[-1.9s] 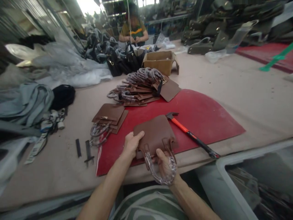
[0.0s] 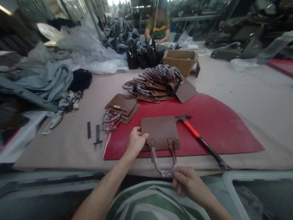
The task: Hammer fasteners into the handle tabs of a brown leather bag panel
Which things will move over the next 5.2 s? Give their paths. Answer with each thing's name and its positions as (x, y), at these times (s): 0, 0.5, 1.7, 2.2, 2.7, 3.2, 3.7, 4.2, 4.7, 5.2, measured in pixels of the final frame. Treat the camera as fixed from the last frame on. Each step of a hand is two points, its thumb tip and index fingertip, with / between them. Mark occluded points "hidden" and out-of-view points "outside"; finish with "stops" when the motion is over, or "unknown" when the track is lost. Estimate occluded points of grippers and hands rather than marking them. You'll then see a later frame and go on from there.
flat black metal punch: (89, 130) (89, 130) (89, 130) (88, 128) (83, 129) (139, 133) (145, 140) (148, 141) (150, 141) (153, 141)
left hand: (146, 134)/(141, 127) (144, 137)/(139, 130) (99, 135)/(95, 139) (91, 133)/(87, 134) (92, 133)/(90, 134) (146, 137)/(143, 134) (150, 141)/(152, 139) (154, 141)/(155, 139) (156, 142)/(157, 140) (158, 142)/(160, 141)
right hand: (170, 171)/(172, 182) (164, 149)/(163, 140) (161, 147)/(161, 138) (160, 147)/(160, 137) (160, 150)/(161, 138) stops

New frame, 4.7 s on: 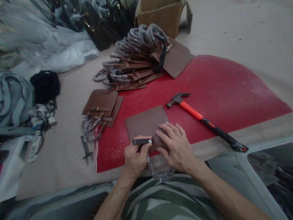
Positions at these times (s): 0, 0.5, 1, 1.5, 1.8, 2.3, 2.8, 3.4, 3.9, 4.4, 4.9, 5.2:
claw hammer with orange and black handle: (204, 120) (204, 120) (204, 120) (203, 135) (214, 158) (226, 144) (202, 127) stops
flat black metal punch: (142, 141) (146, 142) (148, 144) (150, 144) (150, 145) (150, 144) (150, 145) (134, 142) (137, 143) (139, 144) stops
left hand: (148, 142)/(150, 139) (150, 142)/(153, 140) (152, 143)/(153, 141) (153, 144)/(154, 142) (152, 145)/(154, 143) (152, 145)/(154, 143) (153, 145)/(155, 142) (140, 143)/(142, 139) (143, 144)/(146, 140) (144, 143)/(147, 140) stops
right hand: (159, 148)/(156, 132) (158, 149)/(156, 133) (202, 124)/(204, 118) (193, 131)/(195, 132) (214, 173)/(222, 178) (217, 161)/(227, 167) (177, 136)/(175, 124) (161, 148)/(158, 131) stops

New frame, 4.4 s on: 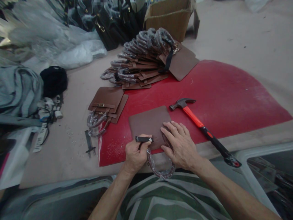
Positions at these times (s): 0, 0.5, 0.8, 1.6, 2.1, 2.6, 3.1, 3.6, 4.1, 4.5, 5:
claw hammer with orange and black handle: (203, 128) (203, 128) (203, 128) (203, 128) (203, 128) (203, 128) (203, 128) (203, 128) (203, 128) (203, 131) (206, 137)
flat black metal punch: (144, 139) (145, 138) (146, 139) (143, 138) (142, 143) (141, 142) (142, 145) (144, 144) (145, 144) (148, 145) (148, 147)
left hand: (148, 140)/(150, 137) (149, 140)/(152, 138) (150, 141)/(152, 138) (148, 140)/(150, 138) (147, 143)/(150, 141) (146, 143)/(149, 141) (147, 144)/(150, 142) (148, 145)/(151, 143) (149, 145)/(152, 143) (151, 146)/(153, 143) (152, 147)/(153, 145)
right hand: (163, 145)/(161, 129) (163, 145)/(161, 129) (164, 145)/(161, 129) (164, 145)/(162, 130) (167, 155)/(165, 141) (183, 160)/(180, 156) (174, 158)/(172, 157) (175, 158)/(172, 157) (203, 146)/(200, 143) (203, 134)/(206, 131) (197, 125)/(202, 137)

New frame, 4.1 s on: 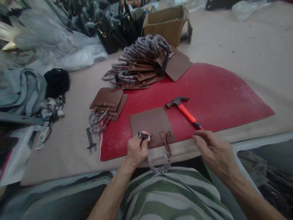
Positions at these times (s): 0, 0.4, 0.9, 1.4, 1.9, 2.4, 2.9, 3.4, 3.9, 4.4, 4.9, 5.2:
claw hammer with orange and black handle: (197, 125) (197, 125) (195, 125) (246, 159) (202, 131) (197, 125) stops
flat black metal punch: (144, 136) (146, 136) (147, 137) (148, 136) (147, 137) (147, 136) (120, 129) (74, 136) (81, 142) stops
thin round steel punch: hidden hidden hidden hidden hidden hidden hidden hidden hidden (105, 127) (144, 132) (146, 132)
left hand: (147, 138)/(150, 136) (149, 139)/(151, 136) (150, 140)/(151, 138) (149, 140)/(151, 139) (149, 140)/(151, 138) (149, 139)/(151, 136) (125, 132)/(126, 130) (79, 136)/(81, 136) (92, 126)/(92, 125) (105, 126)/(103, 123) (145, 132)/(145, 131) (146, 132)/(147, 131)
right hand: (195, 137)/(193, 135) (196, 129)/(199, 126) (187, 116)/(192, 127) (208, 159)/(211, 164) (193, 126)/(198, 133) (170, 143)/(169, 134) (165, 146)/(166, 136) unknown

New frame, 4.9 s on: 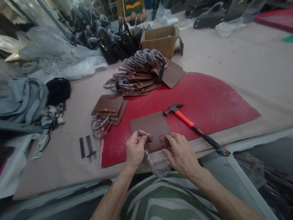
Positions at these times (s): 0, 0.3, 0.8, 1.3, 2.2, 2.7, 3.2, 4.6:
claw hammer with orange and black handle: (194, 127) (194, 127) (194, 127) (193, 136) (195, 155) (191, 125) (197, 126) (197, 126)
thin round steel punch: (144, 136) (146, 136) (148, 139) (151, 139) (152, 141) (152, 143) (151, 144) (88, 143)
left hand: (145, 136)/(146, 135) (147, 136)/(147, 135) (150, 140)/(153, 138) (152, 140)/(155, 140) (153, 142)/(156, 140) (186, 106)/(184, 99) (163, 121)/(162, 119) (91, 144)/(93, 145)
right hand: (164, 149)/(165, 138) (165, 148)/(165, 138) (171, 143)/(171, 136) (185, 131)/(187, 131) (192, 155)/(197, 160) (201, 125)/(198, 124) (170, 145)/(166, 133) (159, 148)/(167, 140)

